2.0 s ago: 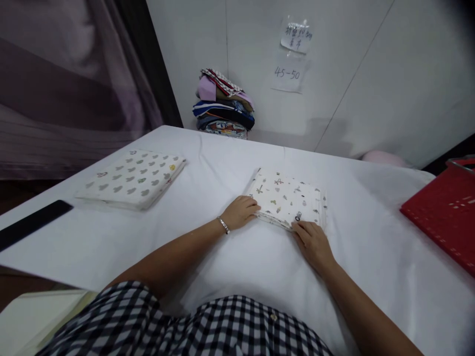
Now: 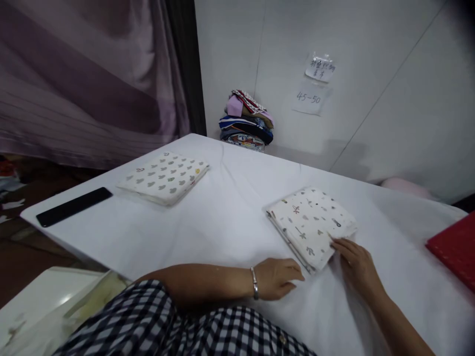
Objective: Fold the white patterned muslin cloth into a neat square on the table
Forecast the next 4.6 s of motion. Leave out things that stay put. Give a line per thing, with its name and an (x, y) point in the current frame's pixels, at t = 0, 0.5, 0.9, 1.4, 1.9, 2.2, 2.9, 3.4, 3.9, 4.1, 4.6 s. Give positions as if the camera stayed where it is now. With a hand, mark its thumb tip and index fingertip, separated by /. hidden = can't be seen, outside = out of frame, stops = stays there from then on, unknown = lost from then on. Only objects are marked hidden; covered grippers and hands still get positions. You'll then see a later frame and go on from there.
white muslin cloth with small mixed prints: (310, 226) (313, 222) (309, 221) (310, 219) (310, 218) (302, 217) (296, 213) stops
left hand: (292, 282)/(304, 278) (270, 214)/(271, 205) (265, 209)/(270, 206) (265, 209)/(275, 204) (266, 211)/(277, 204) (295, 260)/(309, 246) (271, 227)/(279, 223) (324, 256)/(321, 252) (326, 255)/(322, 251) stops
right hand: (341, 255)/(330, 245) (305, 262)/(301, 246) (306, 262)/(299, 248) (305, 261)/(298, 245) (298, 262)/(293, 242) (344, 224)/(344, 214) (344, 256)/(334, 249) (335, 253)/(333, 262) (331, 256)/(334, 264) stops

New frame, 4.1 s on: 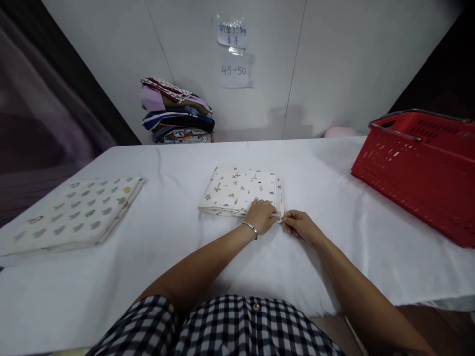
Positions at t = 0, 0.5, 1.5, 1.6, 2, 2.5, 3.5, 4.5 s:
left hand: (278, 217)/(275, 216) (277, 216)/(276, 216) (277, 217)/(276, 217) (277, 216)/(276, 218) (279, 221)/(276, 216) (276, 218)/(276, 218) (276, 218)/(277, 217) (224, 208)/(233, 208)
right hand: (282, 218)/(285, 222) (281, 219)/(285, 222) (281, 218)/(283, 222) (281, 218)/(283, 221) (282, 216)/(286, 223) (280, 218)/(284, 224) (286, 212)/(285, 216) (272, 223)/(262, 220)

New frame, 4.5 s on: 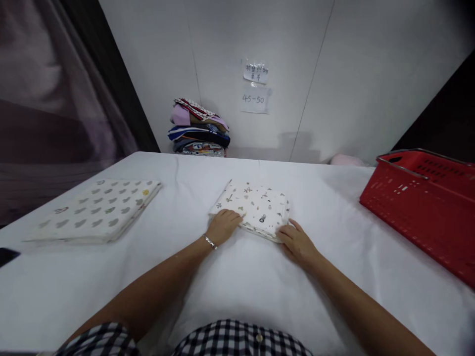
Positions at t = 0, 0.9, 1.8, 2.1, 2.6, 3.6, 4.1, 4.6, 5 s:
left hand: (235, 221)/(243, 221) (247, 243)/(248, 241) (255, 240)/(251, 239) (255, 238)/(255, 239) (258, 238)/(255, 239) (231, 244)/(231, 243) (229, 210)/(225, 211) (226, 208)/(222, 213) (226, 203)/(224, 208)
right hand: (282, 242)/(271, 237) (294, 221)/(289, 215) (292, 221)/(286, 213) (288, 220)/(281, 218) (287, 222)/(280, 220) (274, 248)/(266, 240) (256, 245)/(247, 243) stops

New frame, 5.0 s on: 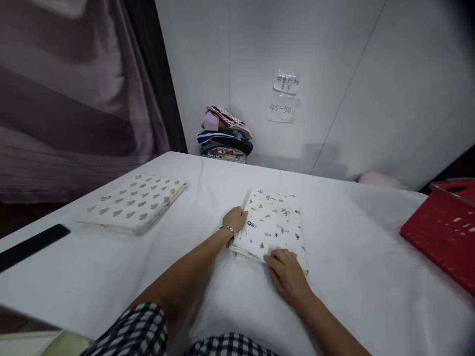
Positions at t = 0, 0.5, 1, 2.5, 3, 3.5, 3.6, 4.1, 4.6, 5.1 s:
white muslin cloth with small mixed prints: (271, 227) (272, 225) (272, 231) (275, 234) (296, 242) (297, 248) (291, 247) (288, 242) (288, 234) (345, 229)
left hand: (246, 211)/(243, 216) (257, 223)/(254, 210) (256, 224)/(252, 210) (256, 225)/(254, 211) (260, 236)/(262, 218) (255, 253)/(270, 253) (254, 253)/(266, 247) (310, 275)/(321, 266) (311, 255)/(325, 250) (333, 212)/(326, 198)
right hand: (272, 267)/(264, 259) (273, 265)/(265, 260) (277, 205)/(283, 197) (274, 200)/(281, 197) (316, 221)/(323, 232) (334, 259)/(335, 273) (330, 267)/(329, 278) (332, 260)/(331, 269) (331, 258)/(336, 237) (413, 197)/(435, 167)

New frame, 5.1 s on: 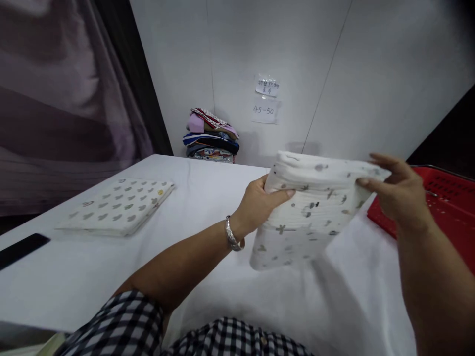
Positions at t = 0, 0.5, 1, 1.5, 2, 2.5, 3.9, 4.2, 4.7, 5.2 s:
white muslin cloth with small mixed prints: (310, 208) (260, 233) (259, 234) (259, 237) stops
left hand: (295, 192)/(293, 183) (218, 209)/(218, 207) (232, 208)/(228, 205) (222, 235)/(219, 234) (243, 203)/(246, 198) (241, 205)/(244, 206) (246, 199)/(245, 203) (246, 199)/(245, 202) (241, 206)/(238, 212) (252, 219)/(251, 207)
right hand: (357, 179)/(372, 155) (259, 190)/(260, 182) (272, 221)/(274, 210) (265, 211)/(262, 202) (276, 209)/(274, 208) (277, 211)/(275, 213) (278, 207)/(278, 208) (280, 206)/(278, 209) (274, 204)/(273, 206) (262, 234)/(263, 216)

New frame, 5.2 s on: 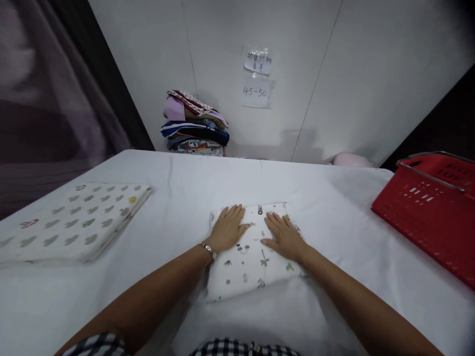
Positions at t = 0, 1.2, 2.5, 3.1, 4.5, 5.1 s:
white muslin cloth with small mixed prints: (256, 251) (258, 248) (257, 247) (275, 236) (270, 233) (269, 239)
left hand: (247, 226)/(246, 211) (247, 225)/(246, 210) (233, 212)/(234, 216) (229, 225)/(233, 219) (248, 258)/(255, 249) (248, 257)/(253, 251)
right hand: (261, 244)/(261, 221) (287, 203)/(286, 206) unknown

